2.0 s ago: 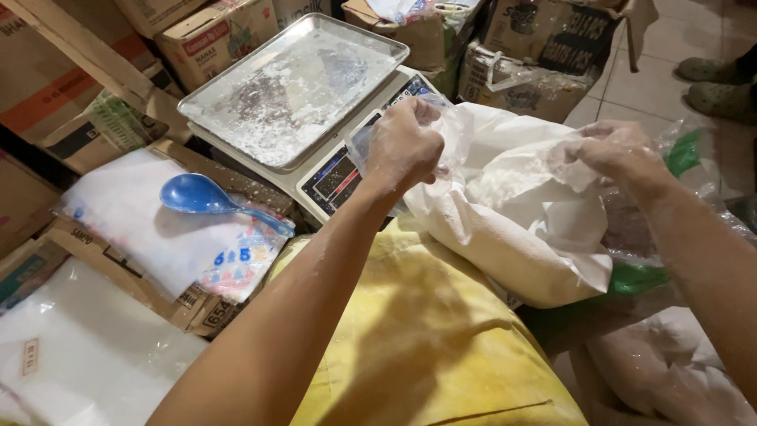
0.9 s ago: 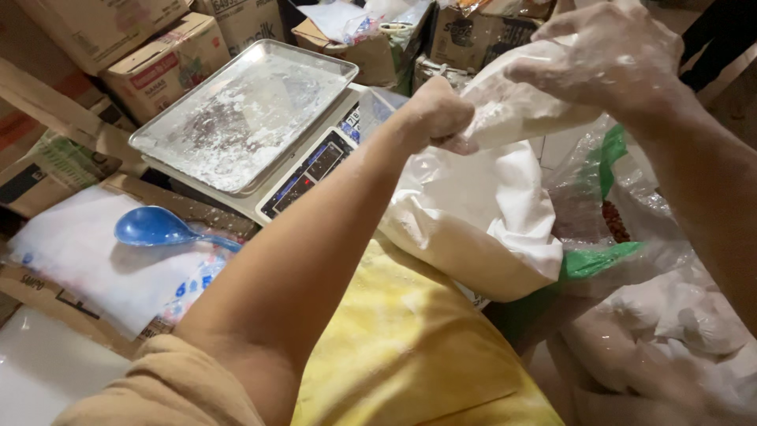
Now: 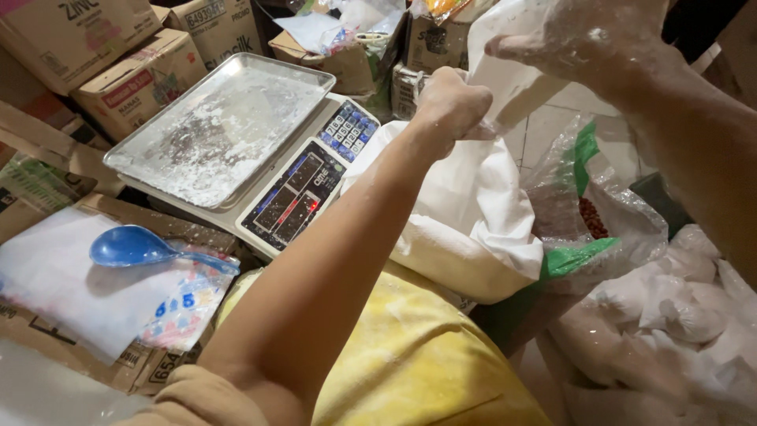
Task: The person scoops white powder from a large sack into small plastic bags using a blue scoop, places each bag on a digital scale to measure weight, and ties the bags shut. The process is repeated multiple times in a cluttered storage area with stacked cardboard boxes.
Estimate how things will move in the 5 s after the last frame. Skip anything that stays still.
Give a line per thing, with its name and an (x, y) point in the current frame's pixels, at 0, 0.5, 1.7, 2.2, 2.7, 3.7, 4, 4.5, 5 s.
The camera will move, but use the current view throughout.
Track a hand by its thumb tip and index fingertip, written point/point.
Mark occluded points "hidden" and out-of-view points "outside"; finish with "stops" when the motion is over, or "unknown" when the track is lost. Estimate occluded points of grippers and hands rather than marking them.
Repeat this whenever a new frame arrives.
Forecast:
blue plastic scoop: (147, 250) (147, 250) (147, 250) (147, 250) (147, 250) (147, 250) (173, 261) (268, 209) (458, 172)
small clear bag of white powder: (511, 69) (508, 78) (479, 131) (394, 123) (222, 63) (184, 116) stops
left hand: (479, 99)/(490, 95) (477, 111)/(487, 94) (422, 107)/(427, 99) (370, 58)/(368, 57) unknown
right hand: (497, 77)/(535, 8) (497, 75)/(534, 9) (473, 147)/(500, 104) (411, 205)/(411, 156) (237, 125)/(247, 93) (178, 278)/(156, 246) (200, 275)/(192, 252) (294, 218)/(289, 212) (504, 168)/(497, 168)

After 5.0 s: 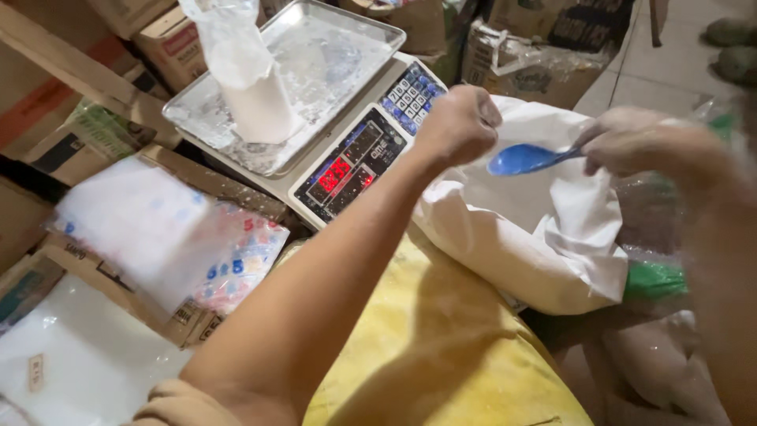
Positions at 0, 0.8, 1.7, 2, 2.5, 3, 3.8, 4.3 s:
blue plastic scoop: (530, 159) (496, 170) (497, 175) (495, 129) (353, 81) outside outside outside
small clear bag of white powder: (246, 73) (246, 73) (246, 73) (246, 73) (246, 73) (225, 41) (231, 60) (227, 57)
left hand: (493, 123)/(493, 124) (493, 201)/(498, 197) (437, 157)/(441, 147) (388, 143)/(386, 126) (311, 119)/(304, 104) (221, 88)/(179, 53) (215, 104)/(185, 78) (225, 108)/(197, 84)
right hand: (588, 160)/(578, 158) (508, 176)/(506, 181) (548, 185)/(544, 194) (553, 138)/(553, 145) (414, 82)/(414, 95) outside outside outside

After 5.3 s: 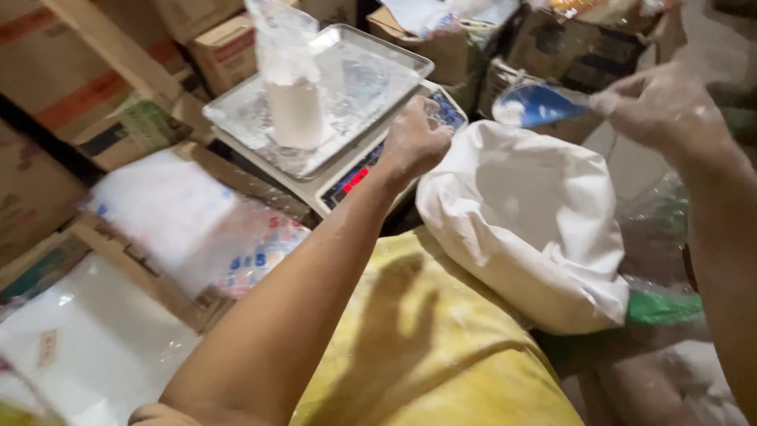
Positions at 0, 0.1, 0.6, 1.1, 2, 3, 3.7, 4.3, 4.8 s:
blue plastic scoop: (542, 106) (558, 158) (556, 201) (577, 198) (216, 214) stops
small clear bag of white powder: (289, 78) (289, 78) (289, 78) (289, 78) (289, 78) (300, 78) (299, 82) (328, 151) (360, 221)
left hand: (448, 126)/(431, 106) (476, 138)/(460, 116) (535, 162)/(509, 175) (530, 174)/(527, 144) (239, 84)/(248, 84) (273, 14)/(276, 26) outside (287, 48)/(268, 39) (313, 151)/(311, 151)
right hand: (588, 109)/(594, 104) (593, 168)/(596, 156) (592, 215)/(587, 205) (616, 215)/(612, 207) (259, 249)/(261, 245) (315, 20)/(316, 31) (328, 10)/(330, 13) (398, 111)/(386, 96) (407, 181)/(403, 130)

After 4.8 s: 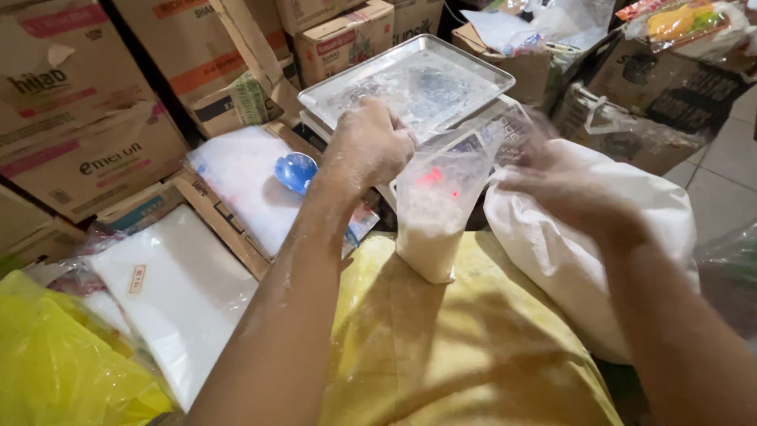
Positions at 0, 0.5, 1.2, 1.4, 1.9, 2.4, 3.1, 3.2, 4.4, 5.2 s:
small clear bag of white powder: (435, 211) (438, 220) (450, 229) (452, 234) (430, 259) (402, 296) (414, 289) (422, 290) (450, 222) (465, 230)
left hand: (408, 139)/(403, 140) (436, 165)/(428, 129) (459, 173)/(472, 188) (464, 173)/(475, 185) (459, 201)/(457, 222) (452, 252)/(440, 272) (456, 208)/(449, 232) (461, 207)/(469, 227) (459, 161)/(471, 148) (478, 174)/(483, 189)
right hand: (493, 176)/(492, 131) (458, 172)/(447, 163) (468, 172)/(449, 179) (470, 158)/(450, 175) (478, 171)/(476, 176) (475, 200)/(463, 218) (483, 214)/(455, 174) (472, 215)/(449, 185) (464, 175)/(458, 191) (493, 127)/(497, 131)

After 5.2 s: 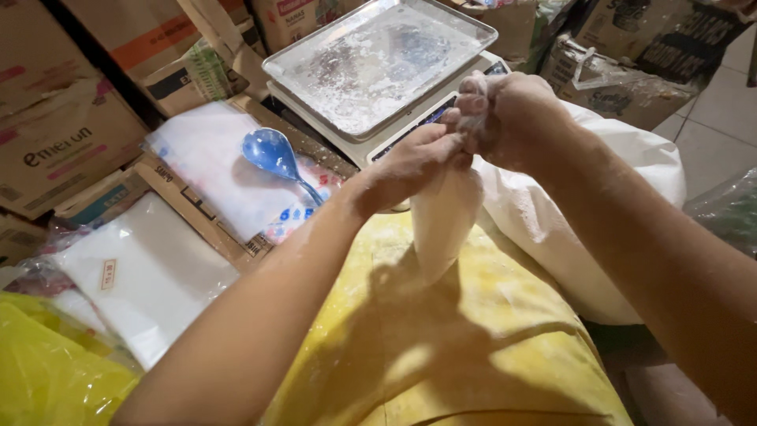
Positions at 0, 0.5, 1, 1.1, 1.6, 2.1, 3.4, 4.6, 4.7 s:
small clear bag of white powder: (447, 204) (415, 231) (431, 207) (454, 186) (461, 100) (457, 146) (446, 197) (452, 201) (458, 200)
left hand: (459, 141)/(465, 158) (450, 147)/(455, 161) (455, 163)/(454, 172) (507, 112)/(506, 122) (440, 81)/(432, 87) (476, 81)/(495, 79) (457, 137)/(461, 132) (484, 176)/(491, 159) (487, 164)/(502, 156)
right hand: (475, 87)/(478, 92) (459, 142)/(442, 126) (525, 145)/(518, 128) (539, 101)/(520, 86) (422, 112)/(417, 107) (493, 103)/(482, 111) (456, 190)/(453, 160) (469, 120)/(450, 133) (461, 105)/(452, 137)

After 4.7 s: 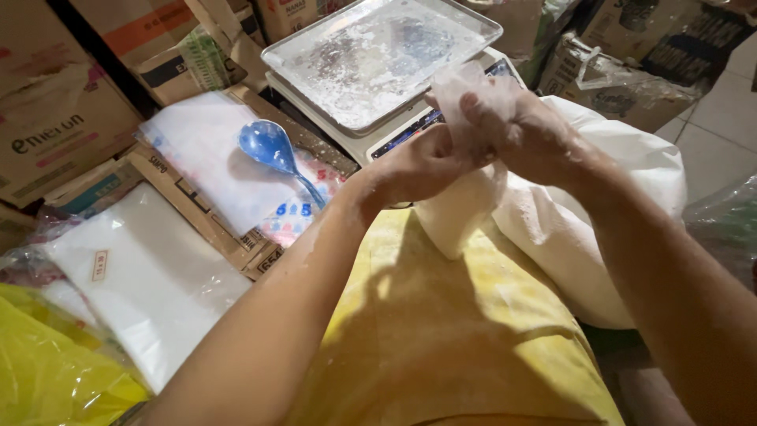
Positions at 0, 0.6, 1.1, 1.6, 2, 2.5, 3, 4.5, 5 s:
small clear bag of white powder: (460, 193) (445, 220) (384, 247) (362, 264) (376, 247) (510, 187) (467, 95) (429, 190) (420, 234)
left hand: (490, 157)/(506, 149) (486, 156)/(492, 162) (473, 184)/(465, 192) (404, 232)/(404, 242) (423, 173)/(416, 194) (561, 75)/(551, 93) (463, 101)/(462, 107) (428, 200)/(429, 173) (406, 183)/(396, 172)
right hand: (466, 94)/(455, 128) (512, 108)/(489, 113) (544, 146)/(529, 157) (552, 171)/(547, 192) (449, 175)/(456, 186) (492, 118)/(477, 121) (433, 119)/(417, 134) (428, 192)/(433, 173) (425, 193)/(430, 172)

